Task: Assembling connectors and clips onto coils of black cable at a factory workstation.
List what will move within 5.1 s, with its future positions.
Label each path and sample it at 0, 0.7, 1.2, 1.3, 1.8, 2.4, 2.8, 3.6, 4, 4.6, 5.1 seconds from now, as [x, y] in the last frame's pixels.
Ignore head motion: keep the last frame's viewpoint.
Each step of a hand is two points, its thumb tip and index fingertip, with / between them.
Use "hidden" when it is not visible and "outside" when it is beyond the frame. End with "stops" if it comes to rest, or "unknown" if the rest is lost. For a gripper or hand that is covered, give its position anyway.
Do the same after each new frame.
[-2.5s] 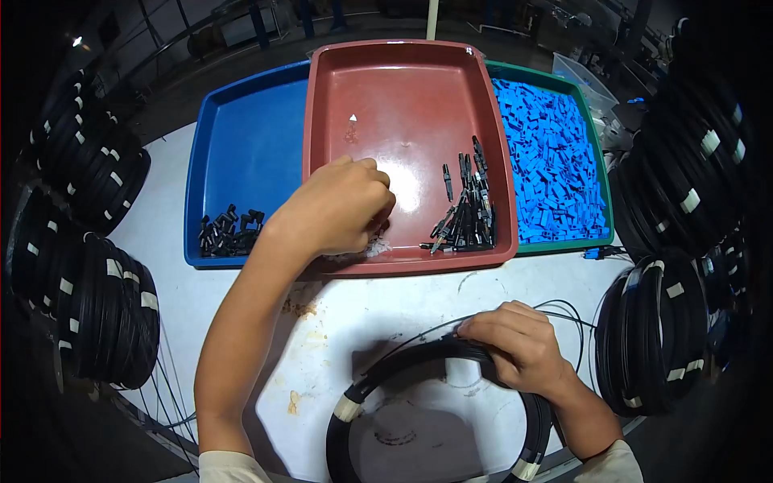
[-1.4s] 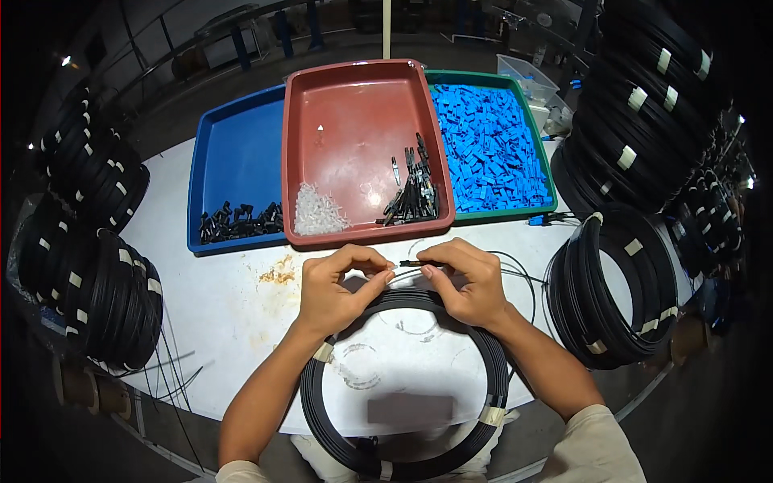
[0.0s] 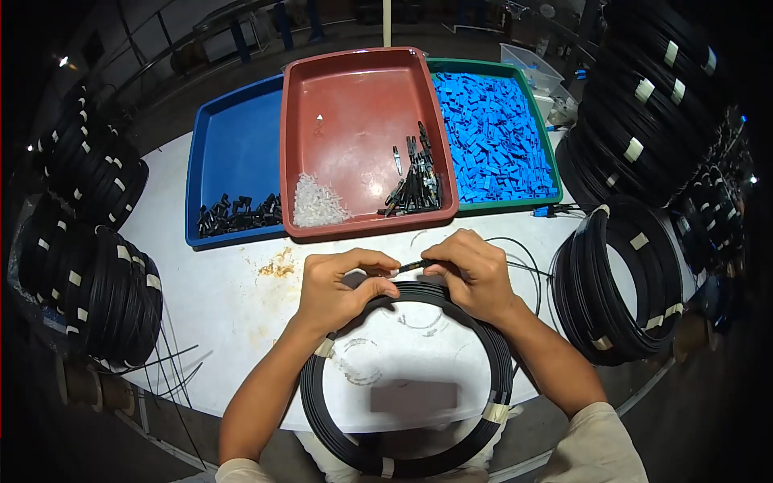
taped coil of black cable: [406, 379] [407, 383] [406, 384] [407, 385] [409, 381] [414, 378] [421, 375] [432, 351] [428, 351] [428, 357] [408, 377]
small blue connector housing: hidden hidden hidden hidden hidden hidden hidden hidden hidden [515, 134] [369, 208]
left hand: [395, 279]/[392, 264] [393, 288]/[396, 282] [394, 290]/[394, 281] [396, 291]/[394, 281] [394, 284]/[391, 268] [399, 315]/[377, 249] [471, 194]/[473, 180] [505, 159]/[515, 153] [519, 166]/[526, 156] [522, 145]/[513, 135] [386, 213]/[352, 223]
right hand: [428, 269]/[431, 257] [423, 284]/[424, 277] [419, 283]/[421, 274] [419, 283]/[421, 275] [413, 282]/[411, 267] [409, 279]/[404, 270] [406, 282]/[402, 273] [395, 291]/[393, 281] [395, 293]/[393, 280] [402, 294]/[399, 282] [415, 282]/[411, 272]

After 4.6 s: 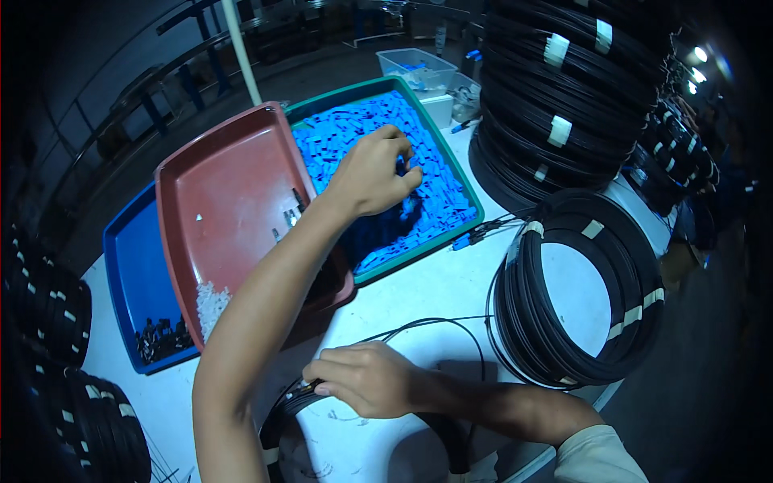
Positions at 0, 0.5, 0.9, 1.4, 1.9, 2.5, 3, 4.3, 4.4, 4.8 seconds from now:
taped coil of black cable: [365, 444] [356, 462] [357, 466] [355, 469] [354, 472] [354, 471] stops
small blue connector housing: [403, 163] [252, 323] [285, 355] [287, 353] [297, 361] [289, 355] [274, 344] [287, 361] [292, 360] [296, 363]
left hand: [413, 173]/[402, 164] [270, 322]/[242, 341] [301, 382]/[288, 370] [304, 382]/[289, 366] [311, 388]/[298, 373] [306, 383]/[291, 367] [298, 378]/[278, 358] [292, 370]/[286, 353] [297, 371]/[290, 354] [301, 372]/[293, 355]
right hand: [320, 391]/[313, 380] [330, 375]/[322, 366] [334, 371]/[318, 363] [339, 380]/[310, 373] [336, 390]/[312, 381] [333, 387]/[313, 376] [334, 381]/[314, 374] [338, 349]/[333, 341] stops

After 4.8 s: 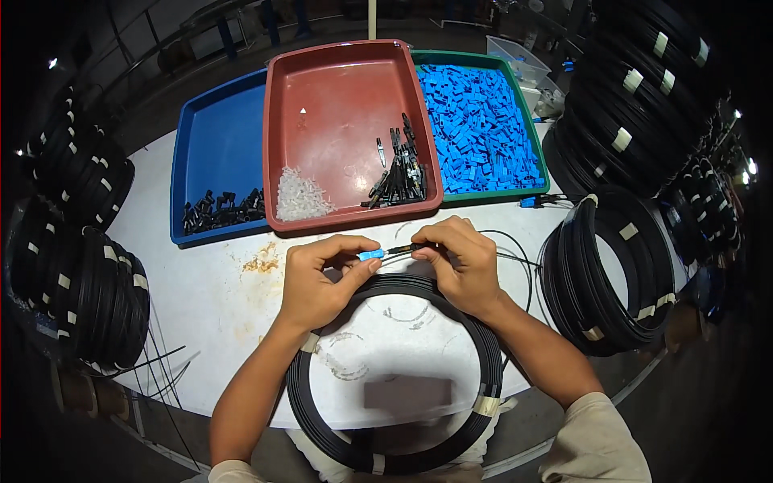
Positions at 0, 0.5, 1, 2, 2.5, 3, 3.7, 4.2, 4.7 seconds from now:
small blue connector housing: [372, 255] [380, 262] [380, 261] [382, 273] [383, 272] [381, 268] [382, 270] stops
left hand: [374, 265]/[371, 247] [382, 271]/[379, 252] [387, 273]/[384, 249] [385, 278]/[385, 241] [388, 279]/[387, 230] [386, 274]/[384, 229] [386, 278]/[383, 244] [387, 278]/[385, 252] [387, 277]/[384, 258]
right hand: [417, 252]/[419, 240] [408, 263]/[411, 249] [409, 264]/[413, 250] [415, 271]/[417, 264] [415, 269]/[413, 260] [412, 268]/[412, 257] [413, 271]/[411, 261] [411, 271]/[415, 262] [417, 271]/[420, 263]

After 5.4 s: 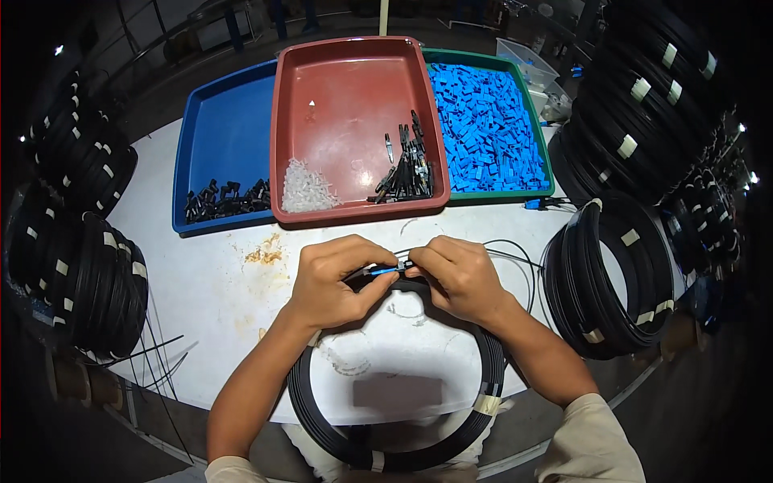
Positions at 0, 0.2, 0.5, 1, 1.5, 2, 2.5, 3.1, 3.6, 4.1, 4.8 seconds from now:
small blue connector housing: [385, 270] [387, 266] hidden hidden hidden hidden hidden hidden hidden hidden [371, 281]
left hand: [393, 274]/[392, 256] [394, 272]/[390, 259] [396, 281]/[393, 272] [392, 281]/[390, 274] [394, 281]/[392, 276] [396, 285]/[395, 276] [398, 286]/[396, 278] [396, 286]/[395, 281] [397, 286]/[395, 283] [396, 284]/[391, 276] [397, 283]/[394, 276]
right hand: [414, 272]/[419, 262] [410, 273]/[413, 257] [421, 277]/[416, 266] [415, 277]/[415, 266] [409, 277]/[414, 267] [414, 278]/[413, 267] [410, 280]/[410, 268] [407, 281]/[412, 271] [413, 279]/[412, 271] [414, 278]/[410, 266] [418, 288]/[414, 271]

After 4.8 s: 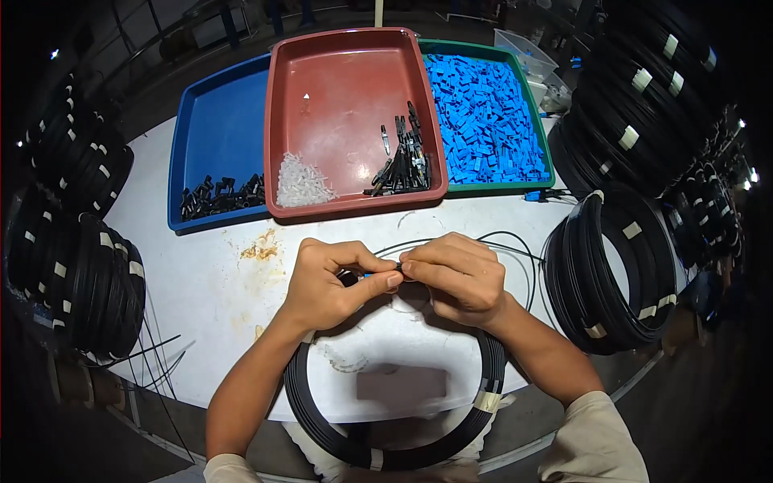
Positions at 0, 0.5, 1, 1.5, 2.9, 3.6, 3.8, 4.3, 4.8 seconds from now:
left hand: [394, 278]/[390, 271] [398, 284]/[395, 277] [390, 278]/[387, 270] [388, 285]/[390, 280] [392, 280]/[384, 279] [391, 282]/[378, 289] [389, 277]/[383, 274] [393, 282]/[387, 284] [391, 279]/[382, 272]
right hand: [415, 283]/[410, 266] [427, 274]/[420, 270] [415, 275]/[417, 267] [418, 271]/[415, 266] [417, 271]/[416, 267] [428, 270]/[415, 267] [421, 269]/[416, 264] [431, 275]/[417, 267] [420, 272]/[415, 266]

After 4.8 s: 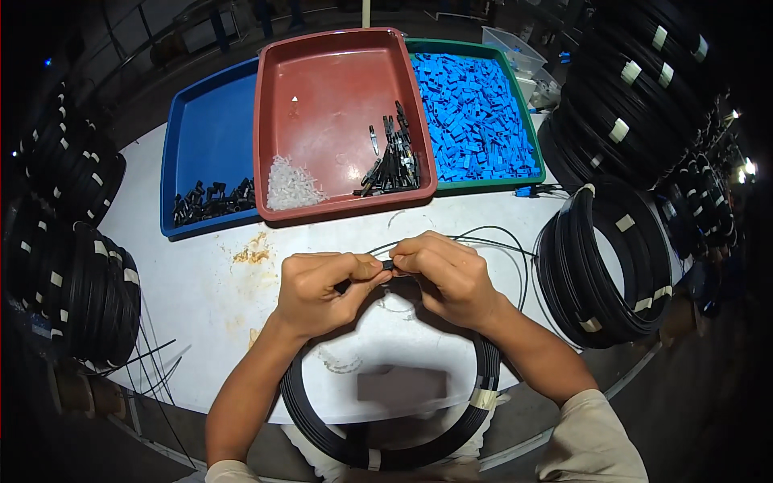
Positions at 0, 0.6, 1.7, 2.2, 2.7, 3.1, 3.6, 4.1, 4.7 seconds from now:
taped coil of black cable: [389, 373] [390, 375] [391, 362] [393, 351] outside [374, 423] [382, 399] [385, 381] [380, 376]
small blue connector housing: hidden hidden [377, 256] [384, 240] [455, 350] [486, 340] [556, 352] hidden hidden
left hand: [383, 278]/[373, 272] [377, 280]/[381, 269] [245, 342]/[233, 319] [340, 477]/[284, 418] outside outside [395, 480]/outside [394, 456]/[414, 454] [396, 472]/[398, 460]
right hand: [411, 271]/[406, 264] [406, 266]/[402, 255] [402, 276]/[406, 240] [410, 275]/[414, 244] [333, 316]/[382, 176] [410, 334]/[449, 291] [537, 375]/[487, 282] [506, 352]/[482, 291] [366, 151]/[369, 159]

